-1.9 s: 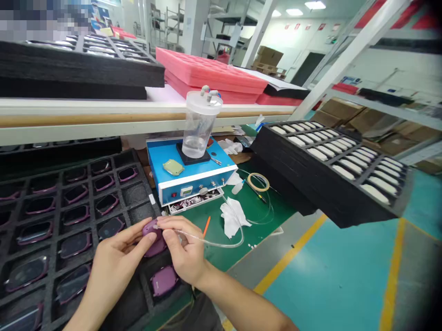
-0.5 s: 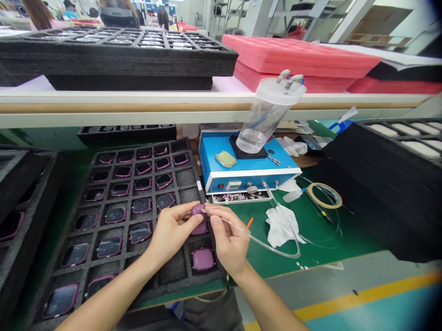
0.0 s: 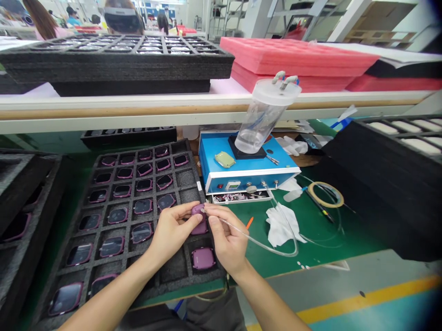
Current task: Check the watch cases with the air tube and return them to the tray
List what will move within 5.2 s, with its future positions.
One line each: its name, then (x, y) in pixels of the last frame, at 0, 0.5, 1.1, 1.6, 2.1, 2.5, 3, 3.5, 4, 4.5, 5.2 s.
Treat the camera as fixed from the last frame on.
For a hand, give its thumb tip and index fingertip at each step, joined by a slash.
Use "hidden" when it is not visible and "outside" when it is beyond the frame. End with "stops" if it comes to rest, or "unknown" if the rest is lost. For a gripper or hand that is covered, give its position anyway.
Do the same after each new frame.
purple watch case: (198, 212) (196, 202) (191, 199) stops
purple watch case: (181, 160) (181, 160) (185, 161) (202, 211) stops
left hand: (205, 215)/(205, 204) (196, 198)/(200, 197) (185, 163)/(186, 161) (205, 215)/(203, 205) stops
right hand: (212, 218)/(204, 214) (222, 221)/(216, 216) (221, 218)/(216, 213) (219, 218)/(213, 214) (219, 218)/(214, 214) (219, 218)/(213, 213) (219, 218)/(213, 213) (217, 218)/(211, 213) stops

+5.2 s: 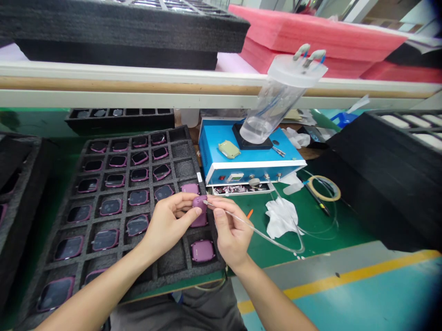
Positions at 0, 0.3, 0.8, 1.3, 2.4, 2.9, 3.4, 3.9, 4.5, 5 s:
clear air tube: (266, 236) (266, 236) (271, 248) (272, 248) (267, 242) stops
purple watch case: (200, 204) (199, 204) (195, 192) (184, 170) stops
purple watch case: hidden hidden hidden (168, 225) (201, 209) (199, 210) (198, 209) stops
left hand: (205, 210)/(203, 200) (204, 210)/(202, 200) (194, 190)/(200, 182) (173, 213)/(175, 209) (202, 214)/(205, 206) (201, 214)/(206, 207) (201, 213)/(205, 207) (202, 210)/(202, 200) stops
right hand: (217, 211)/(211, 206) (217, 211)/(210, 207) (220, 217)/(214, 212) (220, 220)/(214, 216) (221, 215)/(216, 210) (221, 215)/(216, 210) (220, 216)/(215, 212) (217, 213)/(211, 209) stops

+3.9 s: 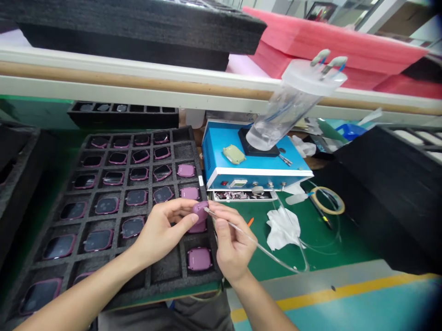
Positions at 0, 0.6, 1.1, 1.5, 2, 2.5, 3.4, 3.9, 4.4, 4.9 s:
clear air tube: (268, 253) (268, 253) (268, 255) (268, 255) (268, 254) (268, 254) (269, 255) (269, 255) (272, 262) (274, 262)
purple watch case: (200, 211) (201, 211) (200, 212) (199, 212) (200, 213) (199, 213) (199, 212) (199, 213) (185, 152) (181, 152)
left hand: (202, 216)/(203, 206) (201, 217)/(202, 207) (200, 217)/(201, 208) (200, 217)/(200, 207) (200, 217)/(201, 208) (200, 217)/(200, 207) (200, 217)/(201, 209) (200, 219)/(202, 210) (181, 145)/(190, 145) (165, 196)/(172, 192)

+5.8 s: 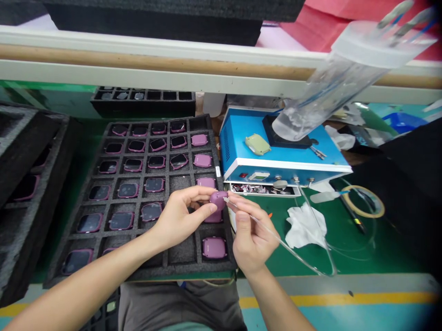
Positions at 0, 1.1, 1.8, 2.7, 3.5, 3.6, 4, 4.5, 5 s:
clear air tube: (292, 251) (290, 251) (290, 250) (290, 250) (289, 250) (289, 250) (295, 260) stops
purple watch case: (218, 200) (218, 199) (217, 198) (217, 198) (217, 198) (217, 198) (213, 186) (205, 152) (198, 124)
purple watch case: (179, 161) (179, 161) (179, 161) (179, 161) (179, 161) (179, 161) (179, 161) (179, 161) (206, 187)
left hand: (220, 206)/(223, 193) (218, 205)/(222, 194) (219, 204)/(219, 192) (218, 204)/(219, 192) (217, 205)/(218, 192) (217, 205)/(218, 192) (208, 179)/(216, 173) unknown

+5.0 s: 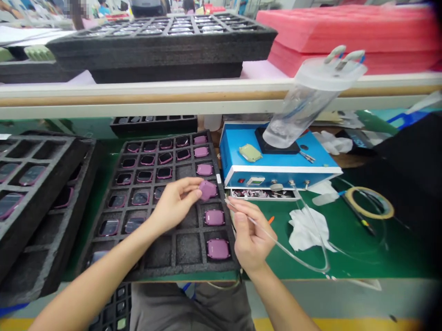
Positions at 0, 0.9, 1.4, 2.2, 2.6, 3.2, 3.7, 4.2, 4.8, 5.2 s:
clear air tube: (288, 252) (281, 242) (278, 243) (279, 241) (278, 241) (279, 242) (279, 241) (287, 254) stops
purple watch case: (207, 190) (217, 203) (216, 203) (217, 202) (216, 202) (216, 202) (216, 203) (201, 241) (190, 249) (190, 249)
left hand: (203, 187)/(206, 179) (219, 207)/(223, 196) (217, 207)/(221, 195) (216, 206)/(219, 194) (215, 206)/(218, 195) (215, 205)/(219, 195) (215, 206)/(218, 195) (192, 234)/(206, 229) (186, 162)/(187, 157) (188, 164)/(190, 162)

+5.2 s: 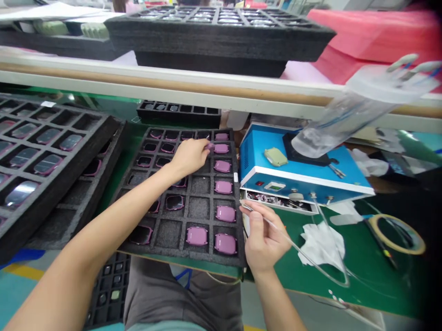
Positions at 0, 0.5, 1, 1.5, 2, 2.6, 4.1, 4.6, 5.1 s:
clear air tube: (304, 255) (299, 247) (294, 242) (294, 242) (294, 242) (294, 242) (297, 253) (305, 257) (307, 256)
purple watch case: (209, 146) (234, 195) (234, 195) (233, 195) (233, 194) (232, 195) (226, 187) (204, 204) (204, 204)
purple watch case: (203, 135) (203, 135) (203, 135) (203, 135) (203, 135) (203, 135) (203, 135) (203, 135) (218, 146)
left hand: (208, 155)/(210, 154) (235, 203)/(235, 194) (235, 204)/(238, 196) (233, 203)/(238, 196) (232, 201)/(235, 194) (233, 201)/(234, 193) (219, 194)/(225, 186) (206, 155)/(210, 153) (215, 150)/(217, 146)
right hand: (254, 213)/(249, 208) (251, 210)/(247, 203) (250, 210)/(247, 203) (250, 209)/(246, 202) (248, 208)/(244, 201) (247, 208)/(243, 201) (250, 213)/(247, 207) (250, 216)/(247, 209) (254, 214)/(252, 206)

